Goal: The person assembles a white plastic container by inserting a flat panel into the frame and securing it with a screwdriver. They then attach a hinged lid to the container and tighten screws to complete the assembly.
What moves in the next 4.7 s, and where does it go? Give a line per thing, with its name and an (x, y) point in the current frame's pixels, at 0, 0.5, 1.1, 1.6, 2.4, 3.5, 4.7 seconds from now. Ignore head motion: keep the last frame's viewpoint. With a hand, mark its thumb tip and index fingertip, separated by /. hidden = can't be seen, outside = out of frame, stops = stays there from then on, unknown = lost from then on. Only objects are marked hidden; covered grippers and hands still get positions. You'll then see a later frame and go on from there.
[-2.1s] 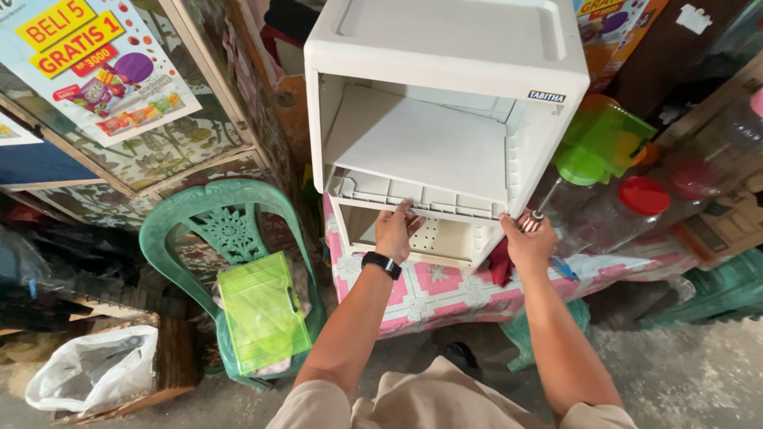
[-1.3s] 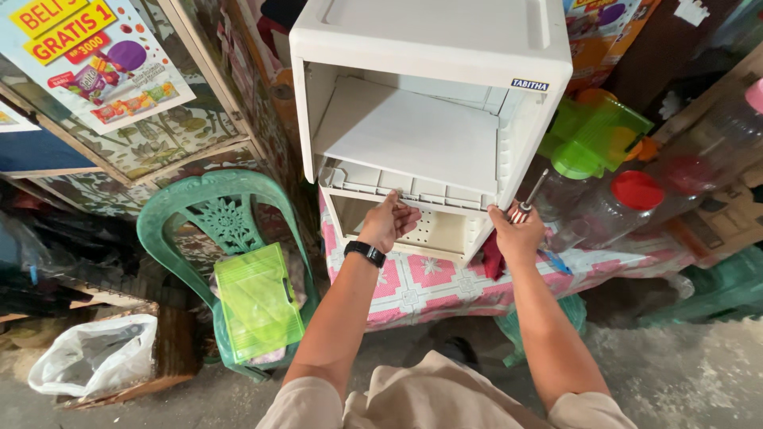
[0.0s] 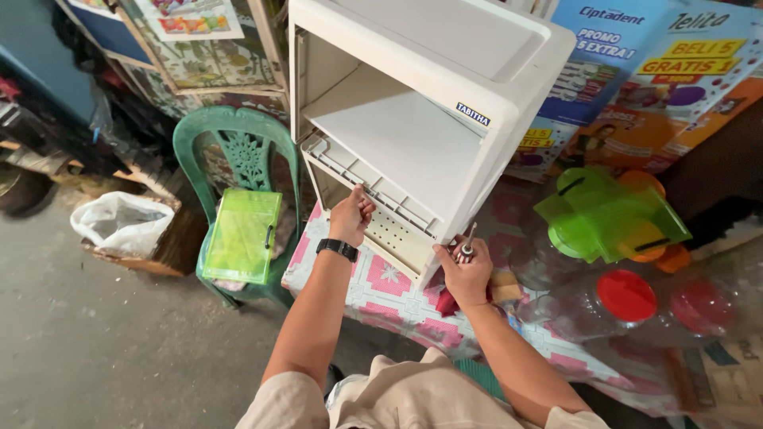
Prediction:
screwdriver with patterned handle: (467, 248) (483, 259) (492, 271) (474, 281) (482, 293) (474, 264) (495, 292)
left hand: (358, 185)/(362, 199) (385, 215)/(375, 214) (458, 250)/(447, 241) (462, 249)/(452, 238) (470, 235)/(460, 235) (470, 231)/(459, 234) (467, 224)/(457, 229)
right hand: (436, 247)/(456, 254) (468, 263)/(473, 263) (487, 283)/(491, 259) (473, 296)/(471, 269) (481, 292)/(469, 270) (491, 283)/(479, 261) (487, 278)/(474, 259)

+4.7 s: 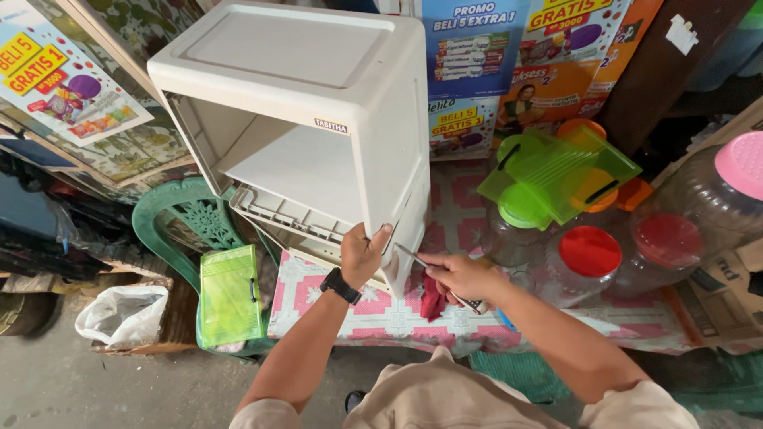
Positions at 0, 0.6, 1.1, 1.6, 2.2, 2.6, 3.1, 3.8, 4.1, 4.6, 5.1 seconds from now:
white plastic cabinet shell with TABITHA label: (303, 117) (289, 134) (293, 134) (303, 130) (305, 129) (304, 137) (297, 134) (291, 134) (280, 136) (279, 139) (272, 135)
white plastic cabinet base with slotted top: (328, 238) (348, 252) (355, 258) (361, 263) (362, 262) (352, 265) stops
screwdriver with patterned handle: (444, 281) (452, 226) (432, 203) (433, 212) (423, 279) (425, 289) (411, 293) (413, 295) (419, 292) (425, 284) (406, 249)
left hand: (388, 227)/(385, 233) (352, 262)/(350, 253) (348, 267)/(346, 256) (329, 260)/(324, 247) (308, 252)/(289, 243) (244, 231)/(253, 216) (300, 213)/(310, 198) (311, 215)/(333, 211) (292, 273)/(302, 248) (292, 280)/(306, 252) (293, 266)/(286, 252)
right hand: (430, 271)/(417, 256) (446, 219)/(437, 205) (412, 203)/(413, 190) (410, 214)/(415, 201) (411, 259)/(409, 243) (408, 265)/(406, 245) (397, 268)/(399, 247) (400, 269)/(401, 249) (403, 265)/(405, 245) (410, 260)/(414, 248) (397, 239)/(399, 225)

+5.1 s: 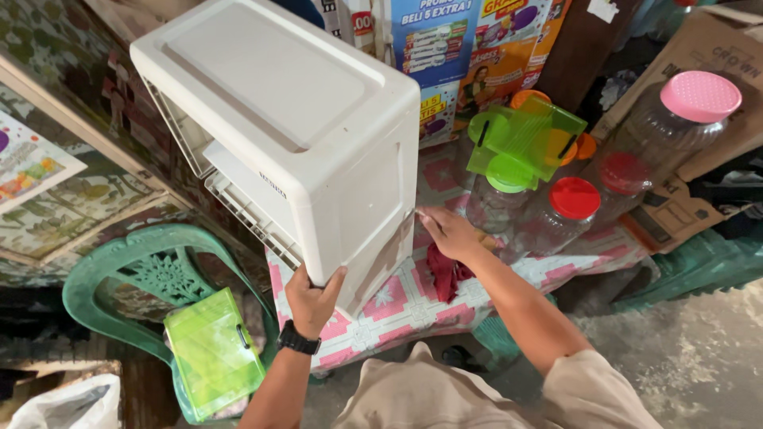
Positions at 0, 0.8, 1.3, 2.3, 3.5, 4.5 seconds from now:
white plastic cabinet shell with TABITHA label: (290, 143) (300, 146) (315, 145) (316, 139) (305, 129) (299, 133)
white plastic cabinet base with slotted top: (360, 269) (360, 269) (360, 269) (360, 269) (360, 269) (347, 261)
screwdriver with patterned handle: (435, 226) (427, 217) (422, 213) (420, 208) (407, 197) (429, 248)
left hand: (341, 270)/(327, 259) (342, 258)/(320, 253) (317, 252)/(276, 241) (407, 116)/(364, 90) (386, 106)/(348, 84) (327, 260)/(281, 241)
right hand: (425, 219)/(421, 207) (416, 213)/(408, 195) (415, 213)/(407, 196) (415, 210)/(405, 195) (408, 199)/(400, 194) (265, 242)/(237, 241)

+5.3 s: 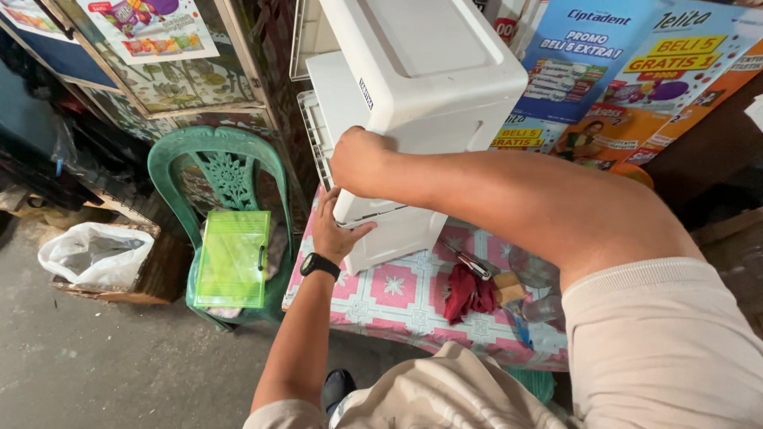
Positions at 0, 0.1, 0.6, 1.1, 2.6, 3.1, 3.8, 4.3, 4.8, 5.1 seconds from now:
white plastic cabinet shell with TABITHA label: (420, 95) (421, 93) (424, 93) (430, 89) (421, 69) (421, 72) (493, 69) (684, 112) (743, 139) (736, 135)
white plastic cabinet base with slotted top: (384, 232) (383, 232) (382, 233) (380, 233) (380, 233) (371, 234) (372, 168) stops
flat white plastic panel: (336, 101) (336, 101) (336, 101) (336, 101) (336, 101) (336, 101) (400, 149) (560, 162) (614, 181) (610, 179)
left hand: (374, 227)/(341, 192) (374, 226)/(341, 190) (373, 225)/(341, 193) (371, 225)/(338, 191) (360, 221)/(343, 194) (367, 221)/(339, 187) (434, 226)/(426, 201) (571, 245)/(575, 227) (605, 256)/(608, 246) (601, 249)/(600, 249)
right hand: (365, 178)/(365, 172) (367, 180)/(367, 173) (374, 181)/(373, 173) (380, 174)/(382, 168) (411, 188)/(409, 163) (436, 190)/(435, 175) (539, 198)/(540, 197) (722, 252)/(711, 251) outside/(747, 266) outside/(746, 257)

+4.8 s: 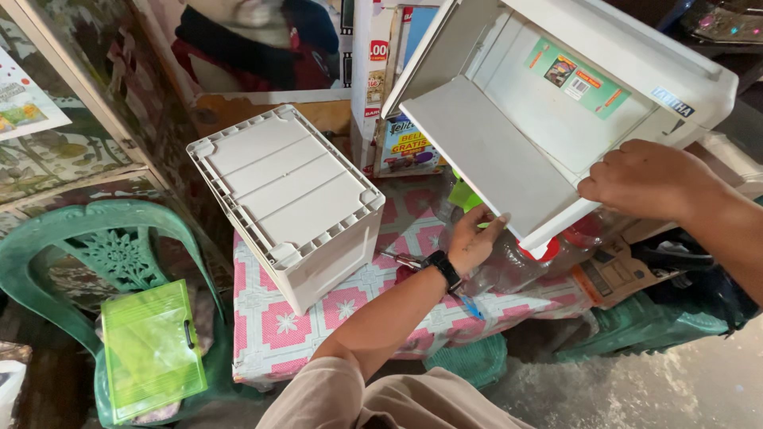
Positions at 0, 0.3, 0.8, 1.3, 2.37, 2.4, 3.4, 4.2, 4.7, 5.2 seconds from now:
white plastic cabinet shell with TABITHA label: (560, 101) (556, 99) (547, 102) (543, 77) (445, 153) (438, 156) outside outside outside outside
flat white plastic panel: (491, 155) (492, 153) (478, 164) (451, 208) (211, 283) (205, 286) (356, 363) outside outside outside
left hand: (505, 217)/(503, 208) (499, 213)/(498, 213) (485, 214)/(485, 209) (430, 272)/(433, 257) (259, 323)/(260, 311) (252, 326)/(254, 314) (331, 387)/(334, 382) outside outside outside
right hand: (613, 192)/(595, 191) (602, 183)/(592, 184) (590, 187)/(589, 186) (586, 178)/(591, 177) (489, 226)/(486, 232) (484, 229)/(481, 235) outside outside outside outside

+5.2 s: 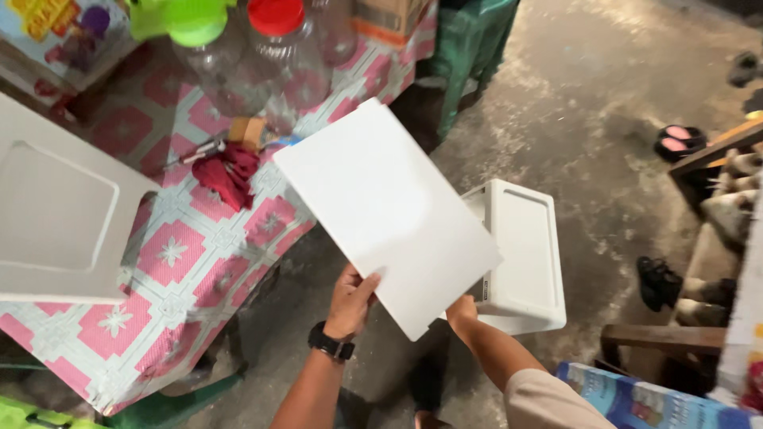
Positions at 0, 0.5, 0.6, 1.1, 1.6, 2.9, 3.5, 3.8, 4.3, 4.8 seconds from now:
white plastic cabinet shell with TABITHA label: (513, 256) (462, 269) (458, 275) (450, 275) (398, 258) hidden hidden hidden hidden hidden
white plastic cabinet base with slotted top: (60, 209) (60, 209) (60, 209) (60, 209) (60, 209) outside outside outside outside outside
flat white plastic panel: (387, 217) (378, 237) (373, 239) (366, 242) (336, 255) (215, 187) (200, 154) (194, 155) (157, 151) outside
left hand: (379, 276)/(378, 260) (360, 293)/(363, 281) (356, 295)/(360, 283) (349, 301)/(352, 289) (305, 319)/(310, 304) outside outside outside outside outside
right hand: (452, 307)/(453, 300) (401, 309)/(407, 301) (397, 311)/(403, 304) (384, 316)/(394, 312) (367, 299)/(356, 312) (257, 185)/(265, 191) (221, 144)/(244, 133) (217, 152)/(235, 129) (175, 142)/(179, 118) outside

